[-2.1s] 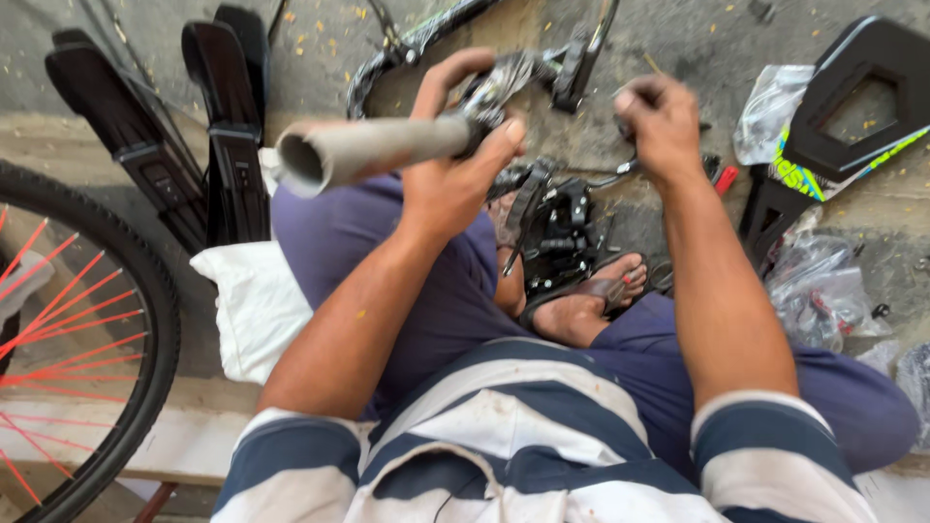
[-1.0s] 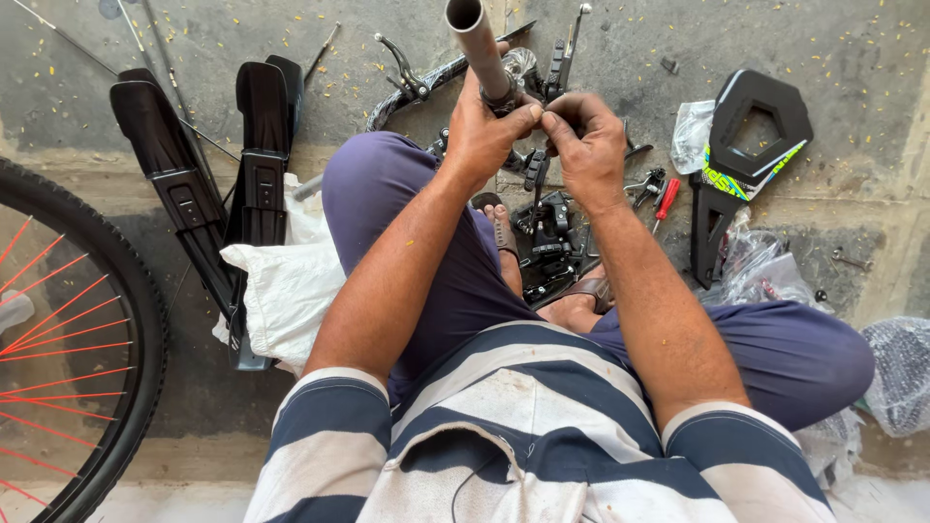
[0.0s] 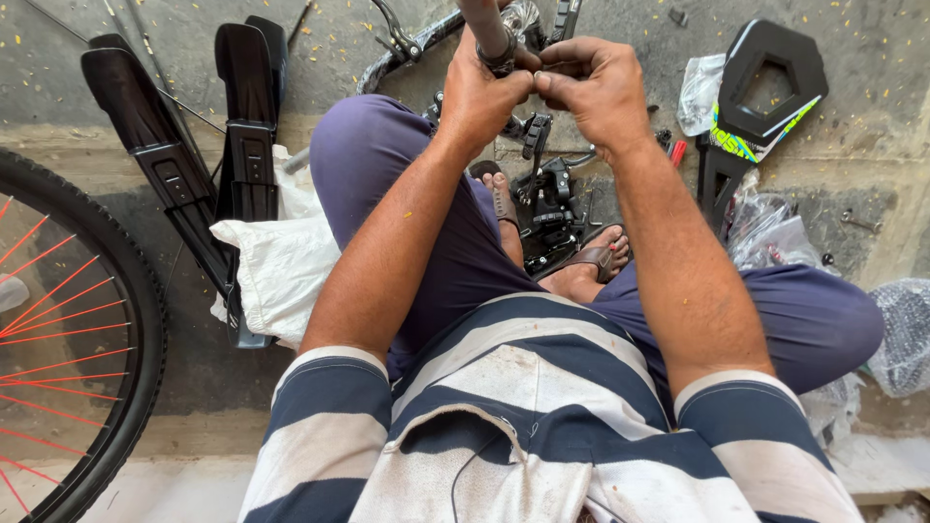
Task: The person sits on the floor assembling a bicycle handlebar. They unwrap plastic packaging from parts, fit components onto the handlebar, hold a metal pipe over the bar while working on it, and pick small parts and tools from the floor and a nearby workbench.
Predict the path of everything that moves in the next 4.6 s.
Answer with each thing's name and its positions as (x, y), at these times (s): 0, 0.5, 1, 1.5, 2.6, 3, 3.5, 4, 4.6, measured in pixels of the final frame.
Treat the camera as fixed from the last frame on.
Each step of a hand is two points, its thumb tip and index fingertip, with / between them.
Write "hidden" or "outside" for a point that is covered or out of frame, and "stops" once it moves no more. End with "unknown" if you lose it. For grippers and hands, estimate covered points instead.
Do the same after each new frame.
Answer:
bicycle fork with grey steerer tube: (498, 54) (499, 52) (494, 54) (494, 57) (480, 66) (473, 72) (461, 77) stops
small silver bolt: (535, 76) (558, 118) (556, 124) (558, 126) hidden hidden hidden hidden hidden
left hand: (529, 77)/(511, 13) (526, 67)/(514, 34) (526, 66)/(512, 30) (525, 67)/(510, 39) (509, 75)/(484, 9) (505, 80)/(474, 12) (501, 84)/(470, 19) stops
right hand: (542, 78)/(542, 61) (565, 125)/(561, 112) (564, 125)/(561, 117) (566, 107)/(563, 136) (551, 113)/(546, 150) (579, 141)/(605, 105) (605, 111)/(608, 109) (615, 122)/(615, 121) (596, 160)/(595, 156)

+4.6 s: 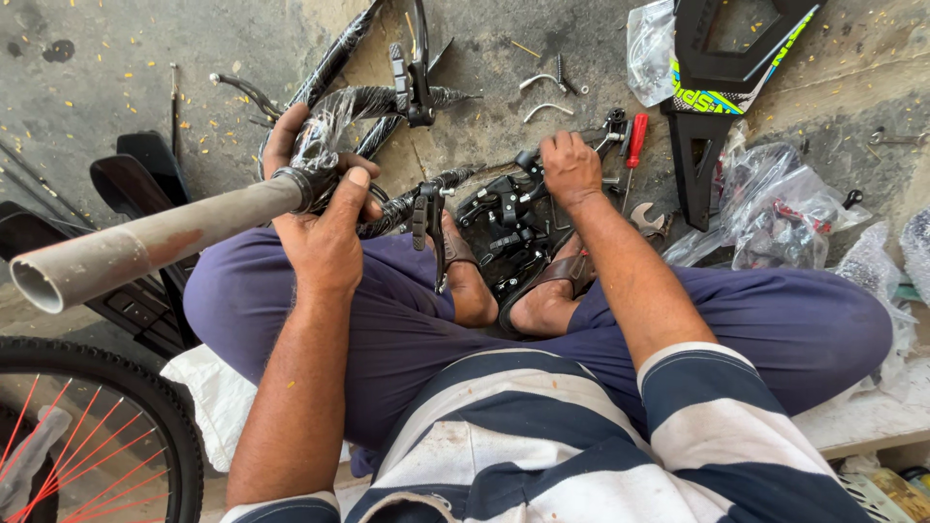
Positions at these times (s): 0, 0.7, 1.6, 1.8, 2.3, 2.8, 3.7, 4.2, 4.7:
bicycle fork with grey steerer tube: (308, 185) (328, 152) (367, 96) (371, 93) (371, 112) (374, 130) (346, 135) stops
small silver bolt: hidden hidden (410, 122) (417, 123) (426, 148) (425, 146) (471, 87) (456, 84) (456, 79)
left hand: (360, 171)/(298, 112) (374, 143)/(314, 84) (409, 114)/(355, 28) (411, 106)/(355, 23) (417, 128)/(347, 47) (415, 146)/(354, 55) (386, 151)/(325, 64) stops
right hand: (550, 147)/(547, 143) (576, 76)/(587, 62) (418, 135)/(428, 127) (428, 139)/(428, 118) (429, 164)/(429, 149) (431, 155)/(429, 138) (475, 87)/(472, 72) (461, 85)/(459, 74) (455, 68)/(466, 79)

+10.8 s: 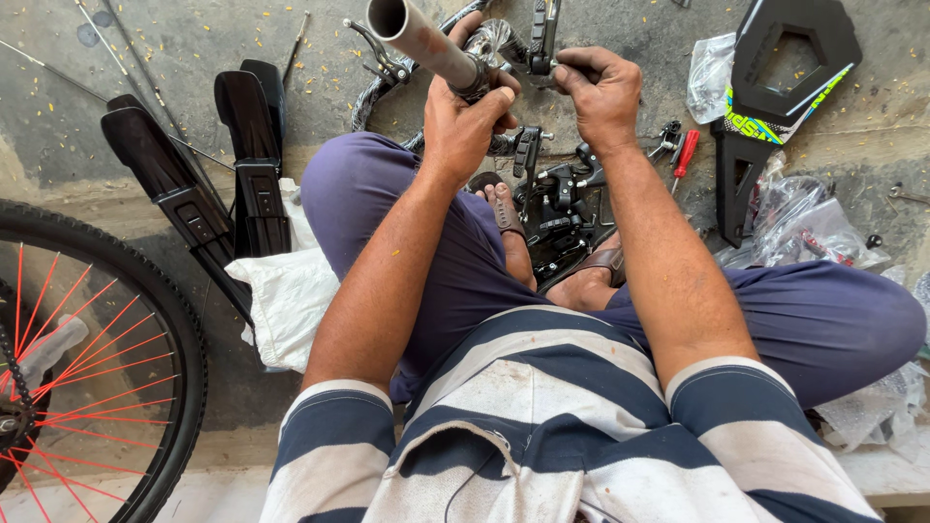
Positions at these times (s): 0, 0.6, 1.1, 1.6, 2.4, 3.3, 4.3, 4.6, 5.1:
bicycle fork with grey steerer tube: (472, 78) (474, 80) (464, 97) (461, 94) (486, 73) stops
silver allen key: hidden hidden hidden (603, 213) (591, 156) (568, 135) (579, 151) (576, 135) (580, 144)
left hand: (505, 94)/(472, 15) (507, 93)/(474, 14) (502, 92)/(501, 99) (498, 96)/(497, 103) (522, 80)/(511, 67) (527, 66)/(510, 63) (527, 73)/(523, 80) (529, 68)/(514, 74) (529, 67)/(512, 72)
right hand: (554, 60)/(553, 48) (555, 23)/(570, 73) unknown

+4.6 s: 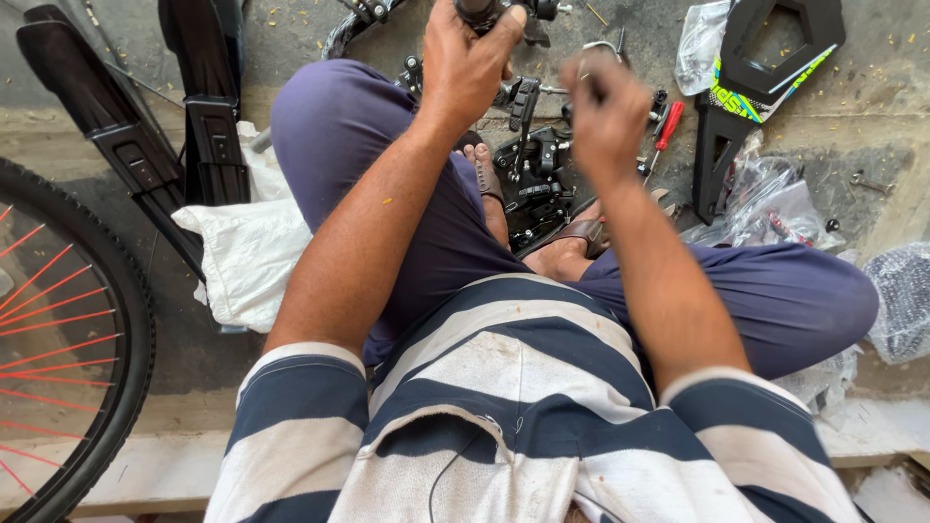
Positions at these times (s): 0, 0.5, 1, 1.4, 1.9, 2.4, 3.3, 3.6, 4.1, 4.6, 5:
bicycle fork with grey steerer tube: (482, 12) (481, 11) (486, 12) (486, 12) (490, 14) (493, 14) (502, 14) (505, 15) (507, 16) stops
silver allen key: (564, 90) (568, 100) (568, 108) (567, 104) (569, 105) (569, 105) (575, 113) (580, 85) (584, 80) (588, 73) (573, 101)
left hand: (522, 5)/(504, 13) (521, 6)/(502, 10) (525, 2)/(505, 4) (527, 4)/(505, 5) (529, 7)/outside (535, 8)/outside (543, 11)/outside (545, 7)/outside (548, 9)/(520, 2) (550, 10)/(520, 8) (551, 11)/(528, 10)
right hand: (565, 64)/(562, 71) (556, 133)/(569, 118) (548, 147)/(564, 124) (570, 120)/(575, 116) (573, 123)/(584, 111) (579, 99)/(591, 95) (559, 134)/(575, 112) (575, 35)/(591, 37) (582, 38)/(603, 25) (580, 27)/(594, 22) (576, 103)/(580, 94)

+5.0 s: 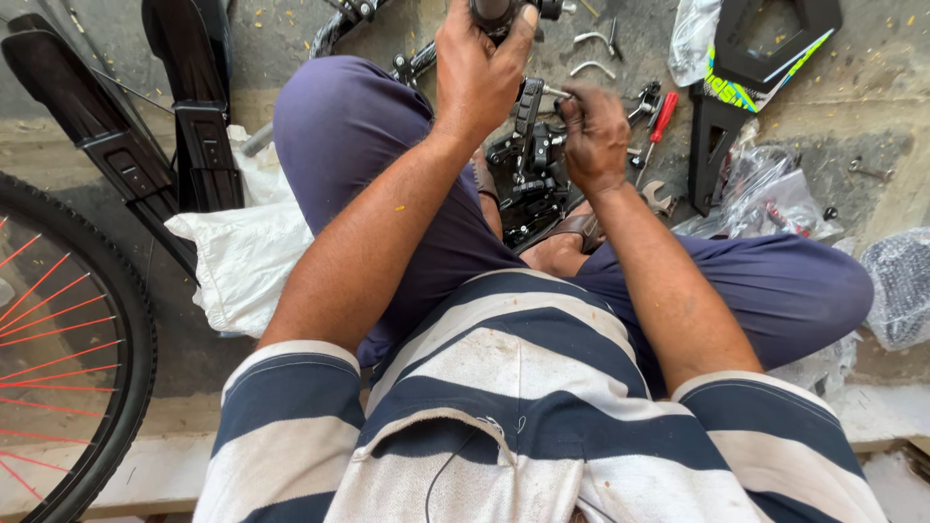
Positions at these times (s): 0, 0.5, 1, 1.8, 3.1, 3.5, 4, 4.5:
bicycle fork with grey steerer tube: (496, 15) (492, 15) (488, 15) (476, 18) (481, 23) (484, 23) stops
silver allen key: (561, 96) (560, 92) (553, 93) (577, 15) (582, 43) (583, 36) outside (583, 28)
left hand: (533, 6)/(510, 6) (531, 12)/outside (526, 11)/outside (516, 20)/outside (521, 22)/outside (522, 23)/outside (525, 22)/outside (528, 12)/outside
right hand: (564, 98)/(569, 88) (562, 91)/(560, 96) (560, 84)/(554, 102) (578, 7)/(575, 9) (620, 48)/(599, 14) (623, 32)/outside (639, 10)/outside (624, 10)/outside

